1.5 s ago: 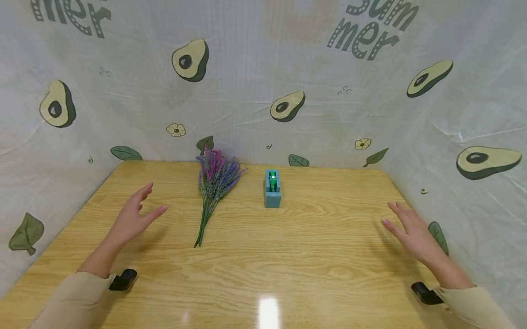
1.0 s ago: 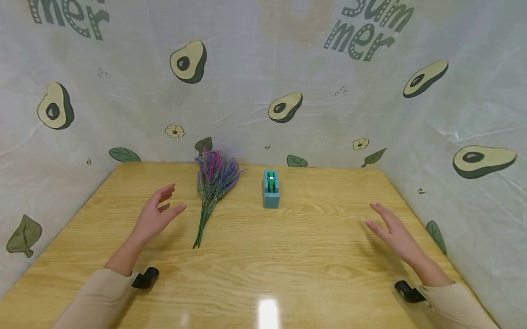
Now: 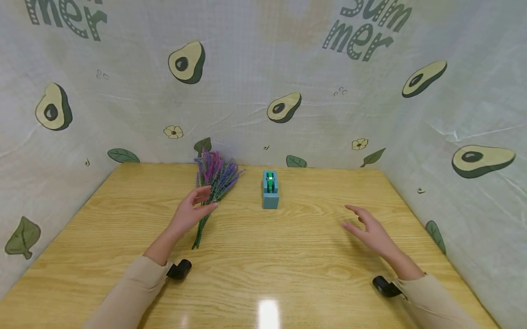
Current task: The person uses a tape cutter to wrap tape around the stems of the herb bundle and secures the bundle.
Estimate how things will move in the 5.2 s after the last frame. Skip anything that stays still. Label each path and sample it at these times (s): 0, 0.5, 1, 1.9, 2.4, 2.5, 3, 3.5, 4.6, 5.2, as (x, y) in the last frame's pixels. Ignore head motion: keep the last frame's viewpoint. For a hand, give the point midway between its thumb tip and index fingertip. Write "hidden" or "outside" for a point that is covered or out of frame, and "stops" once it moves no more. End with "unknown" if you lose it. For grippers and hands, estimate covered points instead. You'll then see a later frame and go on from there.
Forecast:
left hand: (212, 196) (223, 194) (236, 195) (252, 193) (261, 192) (263, 192) (268, 191) stops
right hand: (348, 217) (337, 215) (328, 214) (312, 212) (301, 208) (298, 207) (288, 203) (280, 195) (272, 194) (272, 193)

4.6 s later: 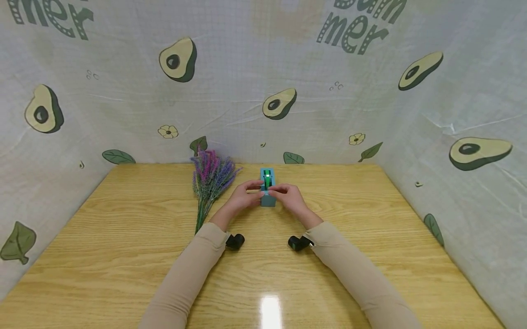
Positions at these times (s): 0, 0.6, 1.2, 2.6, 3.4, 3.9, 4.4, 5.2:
right hand: (270, 191) (270, 191) (269, 188) (270, 202) (272, 216) (272, 229) (274, 245) (277, 250)

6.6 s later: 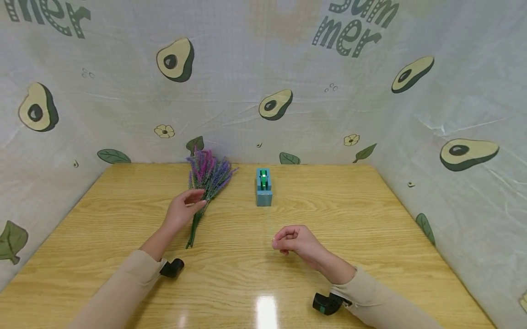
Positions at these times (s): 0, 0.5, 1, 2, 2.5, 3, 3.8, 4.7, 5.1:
bundle of purple lavender sprigs: (206, 186) (206, 186) (205, 188) (206, 189) (204, 189) (202, 196) (213, 236) (279, 240) (295, 234)
left hand: (203, 198) (193, 214) (195, 224) (196, 222) (190, 221) (175, 231) (166, 261) (231, 250) (256, 241)
right hand: (275, 248) (275, 248) (275, 248) (276, 248) (276, 246) (279, 239) (281, 209) (282, 196) (280, 199)

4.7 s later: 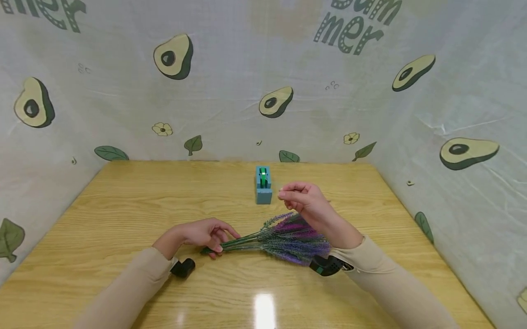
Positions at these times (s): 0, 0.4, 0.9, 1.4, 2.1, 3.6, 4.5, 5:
bundle of purple lavender sprigs: (280, 239) (296, 234) (311, 227) (313, 226) (322, 225) (325, 220) (333, 218) (330, 220)
left hand: (231, 249) (256, 240) (271, 229) (265, 230) (266, 229) (268, 228) stops
right hand: (282, 195) (281, 197) (280, 203) (280, 210) (278, 223) (271, 250) (277, 232) (285, 231)

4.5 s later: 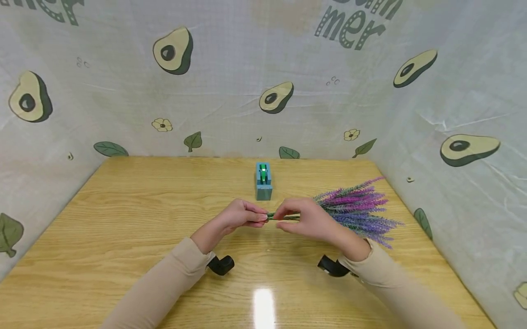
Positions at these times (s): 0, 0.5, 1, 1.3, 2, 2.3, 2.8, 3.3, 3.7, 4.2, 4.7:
left hand: (268, 218) (270, 221) (271, 225) (272, 225) (272, 226) (274, 228) (271, 224) (267, 216) (266, 215) (264, 225) (264, 224)

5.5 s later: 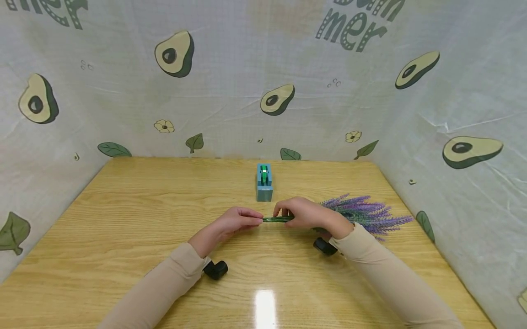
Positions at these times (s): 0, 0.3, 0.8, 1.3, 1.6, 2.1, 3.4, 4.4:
bundle of purple lavender sprigs: (336, 217) (331, 219) (331, 214) (329, 217) (329, 219) (327, 214) (327, 214) (324, 207)
left hand: (262, 222) (263, 221) (263, 219) (261, 218) (262, 219) (262, 215) (261, 211) (260, 211)
right hand: (280, 225) (281, 225) (281, 222) (279, 222) (280, 223) (280, 221) (278, 215) (278, 213)

